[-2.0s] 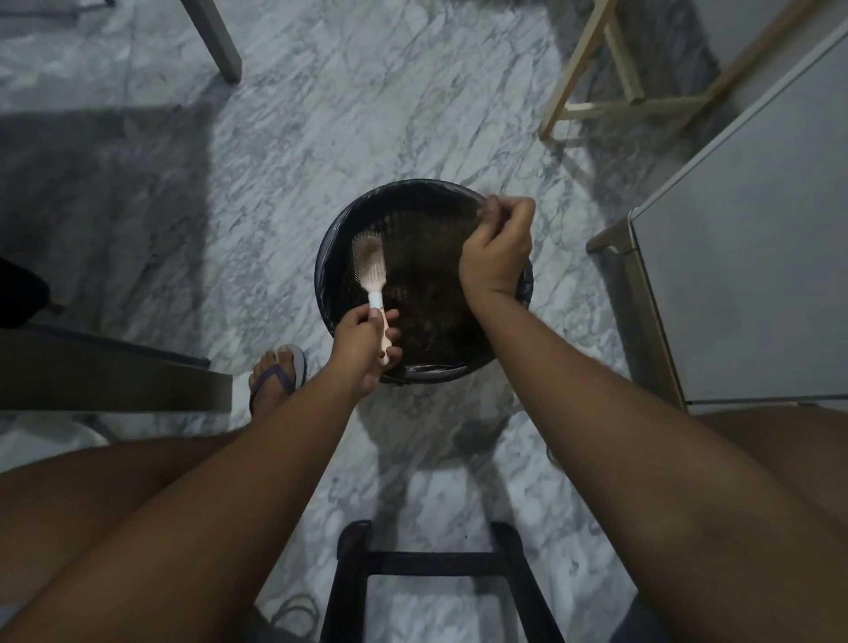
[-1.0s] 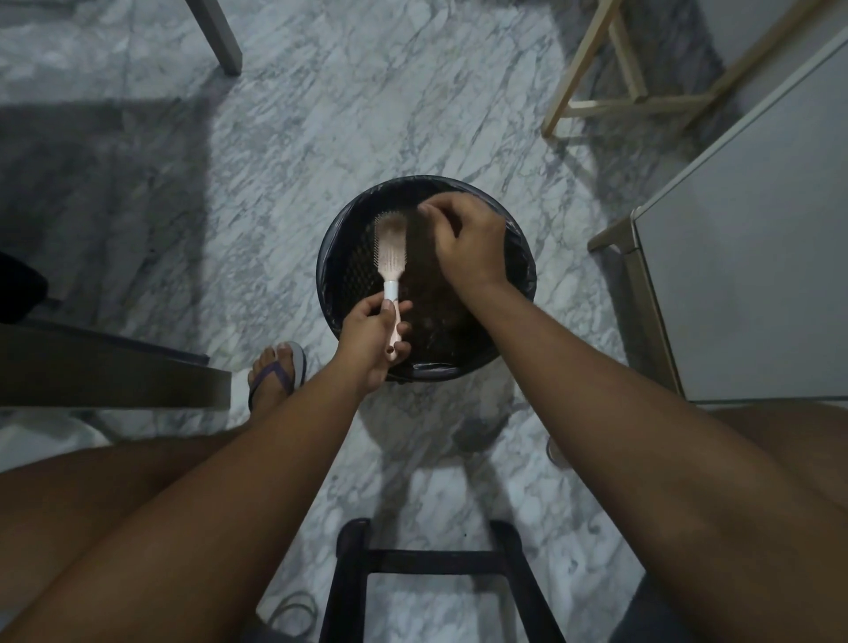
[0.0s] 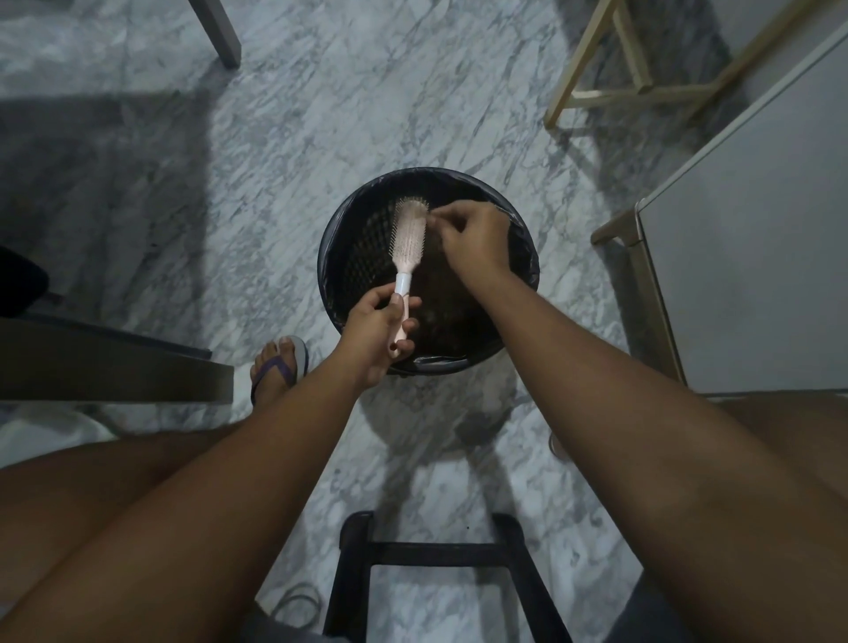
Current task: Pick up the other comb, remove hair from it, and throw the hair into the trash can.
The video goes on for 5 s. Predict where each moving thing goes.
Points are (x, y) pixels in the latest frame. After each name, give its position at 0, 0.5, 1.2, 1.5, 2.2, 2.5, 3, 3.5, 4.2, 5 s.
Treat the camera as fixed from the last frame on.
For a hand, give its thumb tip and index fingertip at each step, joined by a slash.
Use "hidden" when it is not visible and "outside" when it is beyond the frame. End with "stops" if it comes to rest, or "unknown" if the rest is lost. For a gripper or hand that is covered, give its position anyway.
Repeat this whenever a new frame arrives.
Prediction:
pink hairbrush: (404, 272) (372, 277) (417, 275) (417, 282) (406, 272) (416, 269) (410, 267) (405, 266) (422, 265) (416, 260)
left hand: (400, 300)/(406, 292) (375, 302)/(381, 297) (409, 305)/(413, 293) (409, 310)/(413, 299) (403, 303)/(406, 290) (409, 301)/(416, 283) (408, 295)/(413, 281) (403, 296)/(407, 280) (419, 294)/(424, 279) (411, 293)/(421, 274)
right hand: (432, 217)/(431, 216) (486, 175)/(484, 181) (422, 223)/(439, 201) (438, 220)/(441, 222) (459, 263)/(466, 234) (420, 257)/(430, 225) (432, 221)/(432, 225) (485, 251)/(477, 237) (420, 241)/(421, 239) (442, 229)/(436, 260)

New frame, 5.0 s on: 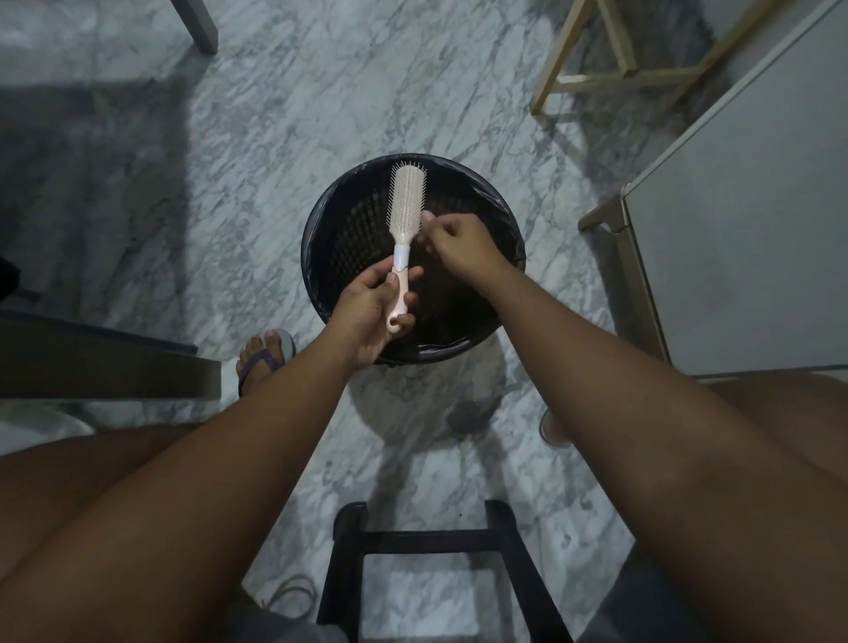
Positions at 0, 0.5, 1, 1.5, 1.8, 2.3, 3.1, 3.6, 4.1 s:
pink hairbrush: (401, 247) (397, 255) (385, 266) (392, 266) (402, 263) (387, 268) (405, 264) (417, 266) (388, 265)
left hand: (397, 281)/(407, 261) (393, 290)/(401, 271) (383, 298)/(389, 280) (387, 297)/(396, 280) (395, 297)/(404, 279) (384, 301)/(391, 282) (400, 295)/(412, 277) (413, 299)/(422, 278) (385, 297)/(392, 277)
right hand: (427, 214)/(422, 246) (435, 217)/(440, 205) (435, 172)/(435, 195) (446, 242)/(446, 209) (410, 208)/(428, 197) (464, 172)/(451, 173) (419, 188)/(427, 187) (426, 206)/(429, 215) (474, 169)/(459, 174)

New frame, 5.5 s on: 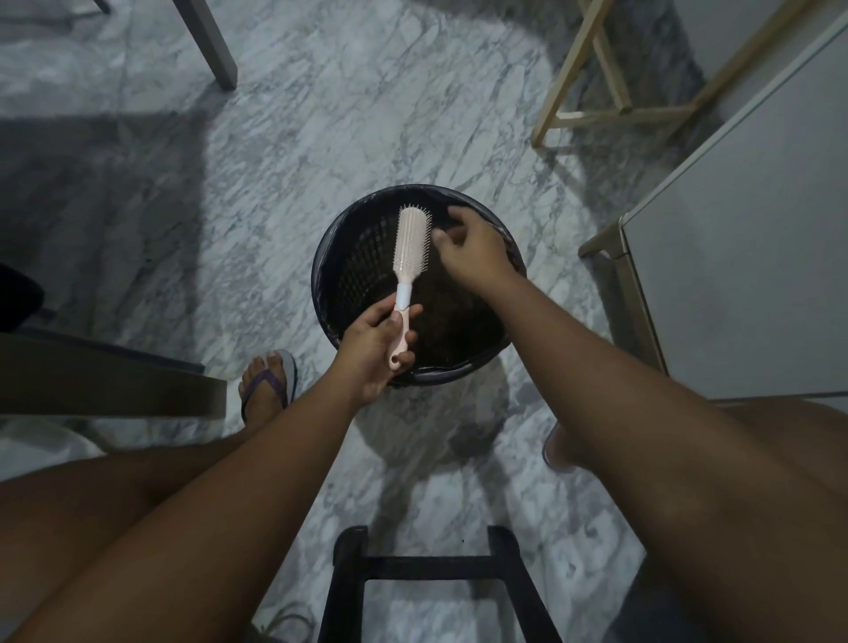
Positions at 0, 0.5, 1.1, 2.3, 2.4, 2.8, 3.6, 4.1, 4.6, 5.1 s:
pink hairbrush: (404, 285) (415, 295) (430, 301) (412, 283) (415, 287) (412, 279) (402, 277) (415, 280) (412, 288) (424, 283)
left hand: (401, 319)/(405, 299) (409, 330)/(418, 311) (417, 335)/(427, 312) (410, 315)/(417, 294) (411, 318)/(419, 296) (410, 311)/(419, 291) (402, 307)/(411, 288) (412, 314)/(420, 292) (411, 322)/(416, 300) (417, 317)/(423, 296)
right hand: (438, 236)/(451, 215) (440, 202)/(443, 225) (418, 203)/(431, 216) (409, 258)/(415, 251) (425, 240)/(430, 249) (418, 250)/(429, 261) (422, 257)/(423, 259) (408, 231)/(426, 200) (413, 240)/(424, 219) (461, 203)/(466, 205)

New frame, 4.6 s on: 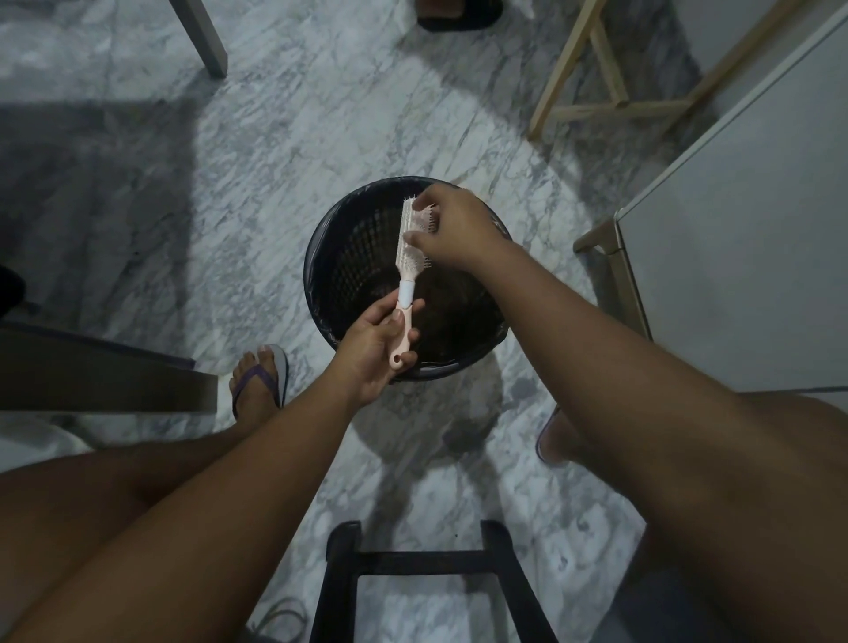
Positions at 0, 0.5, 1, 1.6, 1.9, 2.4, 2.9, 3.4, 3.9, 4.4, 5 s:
pink hairbrush: (407, 282) (418, 278) (414, 286) (407, 284) (405, 297) (416, 302) (414, 281) (411, 287) (389, 283) (389, 284) (399, 282)
left hand: (405, 317)/(410, 294) (411, 312)/(417, 291) (410, 320)/(416, 300) (401, 319)/(411, 298) (400, 331)/(408, 308) (406, 336)/(419, 312) (407, 322)/(418, 294) (405, 324)/(415, 300) (388, 320)/(394, 295) (388, 320)/(394, 296) (396, 317)/(403, 295)
right hand: (407, 234)/(418, 213) (456, 196)/(461, 199) (414, 206)/(437, 209) (450, 202)/(440, 215) (484, 129)/(469, 140) (414, 205)/(422, 221) (434, 156)/(428, 207) (437, 167)/(455, 232) (448, 260)/(442, 245) (436, 233)/(431, 236) (407, 215)/(403, 215)

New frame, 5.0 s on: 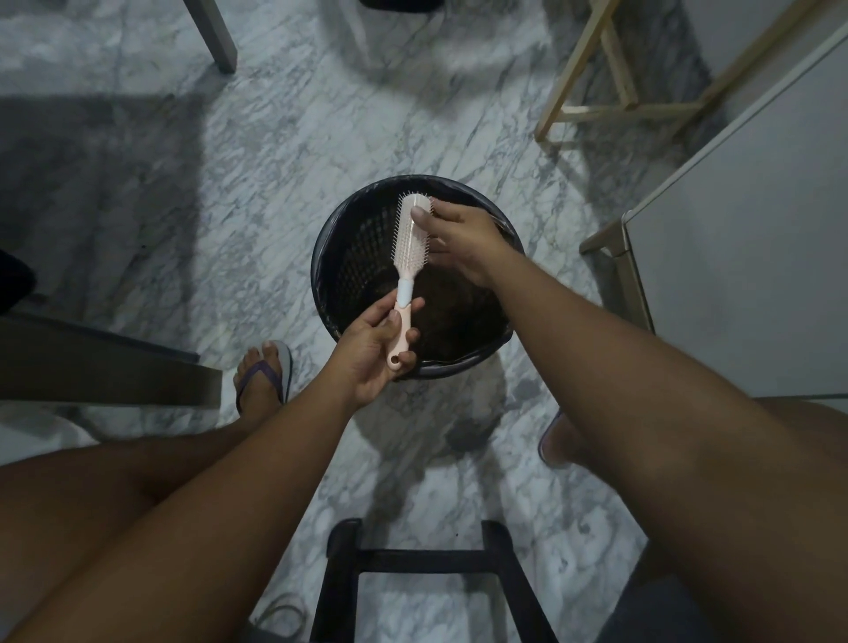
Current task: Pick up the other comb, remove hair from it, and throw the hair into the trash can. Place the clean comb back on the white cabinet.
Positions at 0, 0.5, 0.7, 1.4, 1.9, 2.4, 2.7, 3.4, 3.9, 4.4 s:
pink hairbrush: (405, 281) (423, 287) (416, 286) (407, 277) (391, 283) (399, 305) (409, 295) outside hidden hidden
left hand: (403, 315)/(410, 293) (415, 323)/(427, 299) (409, 322)/(420, 298) (405, 311)/(413, 289) (391, 312)/(399, 292) (399, 325)/(404, 312) (404, 317)/(410, 305) outside unknown
right hand: (415, 214)/(411, 214) (420, 199)/(419, 211) (424, 192)/(461, 237) (447, 208)/(445, 217) (468, 196)/(459, 202) (436, 300)/(452, 259) (442, 293)/(456, 248) outside unknown

